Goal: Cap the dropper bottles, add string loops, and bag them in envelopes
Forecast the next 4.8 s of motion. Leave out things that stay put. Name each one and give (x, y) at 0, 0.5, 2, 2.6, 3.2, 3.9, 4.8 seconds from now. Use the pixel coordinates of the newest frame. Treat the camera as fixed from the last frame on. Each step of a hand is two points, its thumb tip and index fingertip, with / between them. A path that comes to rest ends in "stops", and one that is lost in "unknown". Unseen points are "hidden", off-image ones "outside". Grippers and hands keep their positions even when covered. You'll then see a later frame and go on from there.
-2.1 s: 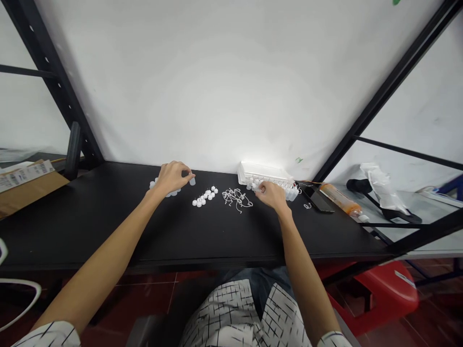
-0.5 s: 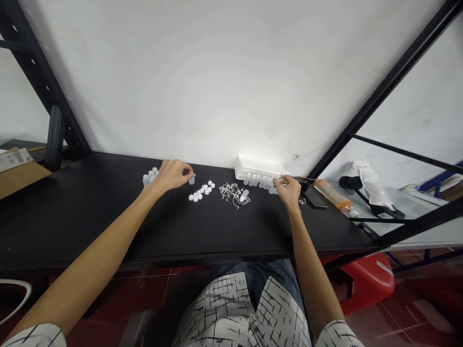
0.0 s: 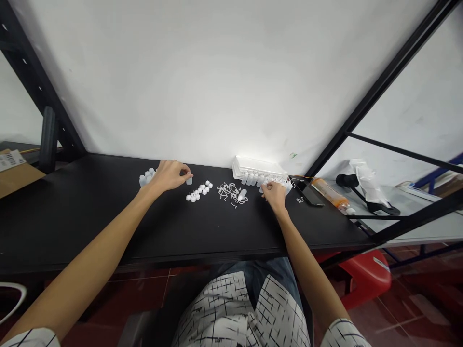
small translucent dropper bottle: (189, 179) (189, 179) (189, 179) (188, 179) (188, 178) (189, 179) (201, 182)
capped dropper bottle with string: (242, 195) (242, 195) (241, 192) (259, 191) (260, 188) (260, 185) hidden
left hand: (192, 174)/(190, 176) (192, 174)/(189, 176) (192, 174)/(190, 176) (192, 173)/(190, 176) (192, 173)/(190, 176) (192, 174)/(190, 178) (211, 172)/(211, 174)
right hand: (263, 185)/(263, 187) (263, 185)/(265, 190) (246, 194)/(243, 190) (260, 196)/(260, 195) (259, 191)/(260, 193) (258, 186)/(261, 193) (242, 191)/(241, 189)

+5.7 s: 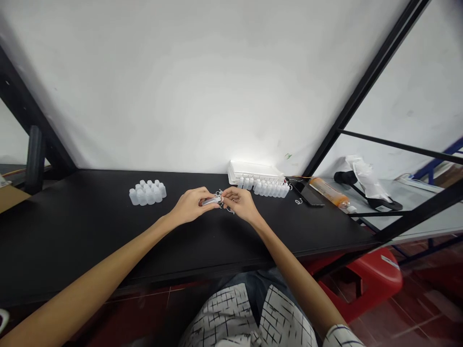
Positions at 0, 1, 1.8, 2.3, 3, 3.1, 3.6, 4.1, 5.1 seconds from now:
small translucent dropper bottle: (212, 200) (211, 199) (216, 199) (214, 199) (214, 196) (214, 196) (215, 199) (216, 197) (195, 180)
white string loop: (222, 199) (220, 197) (222, 197) (222, 198) (222, 197) (222, 197) (222, 196) (223, 196) (198, 175)
left hand: (220, 204)/(217, 202) (219, 199)/(217, 201) (218, 195)/(214, 207) (219, 200)/(222, 201) (219, 198)/(222, 195) (219, 199)/(222, 197) (216, 200)/(224, 197) (215, 199)/(222, 193) (202, 181)/(197, 177)
right hand: (220, 198)/(221, 198) (219, 199)/(215, 201) (220, 200)/(217, 195) (219, 199)/(215, 197) (221, 198)/(217, 194) (220, 199)/(216, 195) (222, 200)/(217, 198) (222, 197)/(218, 194) (216, 183)/(214, 184)

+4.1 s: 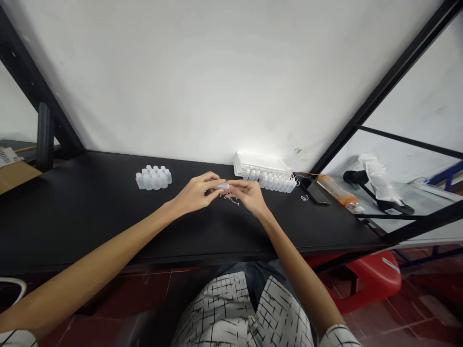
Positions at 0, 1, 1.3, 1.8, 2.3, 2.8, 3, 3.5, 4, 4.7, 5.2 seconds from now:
small translucent dropper bottle: (221, 187) (201, 168) (196, 166) (207, 178) (210, 179) (210, 179) (211, 180) (213, 182) stops
white bottle cap: hidden (209, 182) (206, 183) (219, 170) (216, 175) (217, 176) (217, 176) (219, 179) (217, 181) (218, 178) (220, 182)
white string loop: (229, 186) (204, 163) hidden hidden hidden hidden hidden hidden hidden hidden hidden
left hand: (220, 189)/(227, 183) (208, 170)/(202, 166) (204, 167)/(201, 160) (214, 177)/(208, 172) (216, 178)/(212, 177) (218, 179)/(213, 177) (217, 177)/(212, 177) (218, 181)/(214, 180) (219, 180)/(214, 179) (223, 178)/(217, 177) (224, 182)/(218, 182)
right hand: (228, 187)/(224, 184) (222, 173)/(219, 174) (210, 183)/(205, 183) (222, 169)/(222, 170) (219, 172)/(220, 173) (217, 177)/(218, 175) (218, 178)/(218, 173) (219, 167)/(223, 185) (215, 176)/(222, 186) stops

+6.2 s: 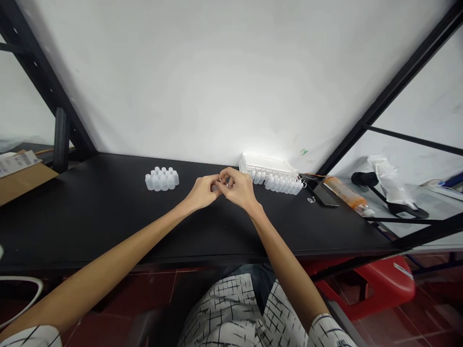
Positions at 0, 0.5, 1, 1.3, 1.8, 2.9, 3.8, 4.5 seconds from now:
small translucent dropper bottle: (217, 185) (217, 178) (217, 176) (218, 176) (219, 176) (219, 175) (274, 178) (274, 180)
white bottle cap: (225, 181) (224, 175) (223, 172) (223, 173) (225, 173) (224, 173) (275, 170) hidden
white string loop: hidden (229, 172) (228, 171) (228, 172) (229, 173) (234, 171) (278, 167) hidden
left hand: (221, 189)/(224, 189) (225, 182)/(227, 171) (224, 176)/(227, 172) (224, 174)/(229, 173) (225, 175)/(231, 175) (227, 175)/(231, 174) (194, 161)/(195, 162) (183, 173)/(180, 171)
right hand: (218, 183)/(219, 180) (233, 166)/(227, 164) (234, 163)/(226, 168) (232, 165)/(223, 170) (231, 166)/(223, 170) (228, 167)/(229, 170) (270, 162)/(267, 166) (266, 170)/(265, 172)

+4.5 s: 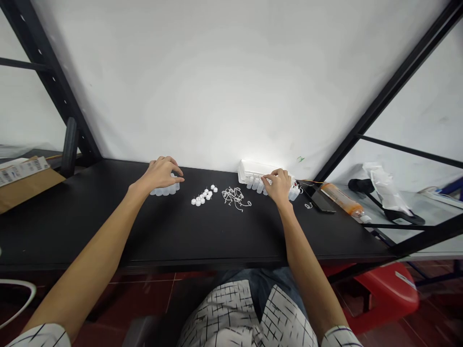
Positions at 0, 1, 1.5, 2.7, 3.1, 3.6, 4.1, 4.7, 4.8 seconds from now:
small translucent dropper bottle: hidden (176, 183) (180, 181) (200, 178) (201, 181) (218, 192) (220, 191) (217, 195) (218, 195)
white string loop: hidden hidden (238, 189) (243, 183) (248, 182) (233, 185) (233, 182) (228, 186) (228, 186)
left hand: (184, 179)/(181, 177) (179, 173)/(175, 173) (180, 174)/(179, 177) (211, 175)/(214, 174) (216, 180)/(218, 176) (227, 195)/(233, 185) (226, 190)/(230, 183) (222, 188)/(224, 183) (222, 188)/(224, 184)
right hand: (264, 177)/(263, 178) (268, 176)/(267, 177) (240, 185)/(240, 188) (247, 180)/(244, 181) (249, 176)/(248, 179) (226, 186)/(226, 189) (227, 188)/(225, 187) (222, 196)/(221, 192) (221, 197)/(220, 194)

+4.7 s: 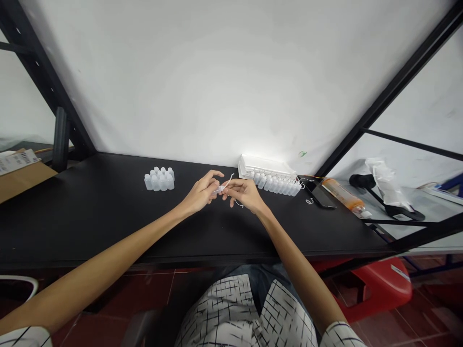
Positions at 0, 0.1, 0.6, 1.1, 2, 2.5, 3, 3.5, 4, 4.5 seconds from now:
small translucent dropper bottle: (217, 191) (218, 191) (216, 192) (221, 186) (224, 189) (225, 190) (224, 185) (216, 179) (208, 172) (203, 171)
white string loop: (229, 181) (228, 181) (229, 182) (235, 181) (238, 184) (236, 182) (237, 181) (228, 168) (214, 166) (209, 165)
left hand: (222, 183)/(224, 178) (222, 183)/(224, 179) (223, 184)/(223, 178) (227, 189)/(229, 184) (228, 189)/(230, 192) (229, 186)/(220, 197) (227, 178)/(222, 192) (224, 177)/(217, 180) (215, 175)/(210, 171) (209, 165)/(208, 169)
right hand: (222, 192)/(221, 188) (222, 193)/(220, 189) (220, 195)/(220, 192) (228, 186)/(228, 192) (227, 195)/(229, 198) (230, 197)/(230, 201) (235, 184)/(234, 189) (237, 188)/(237, 189) (229, 188)/(228, 187) (212, 188)/(208, 190)

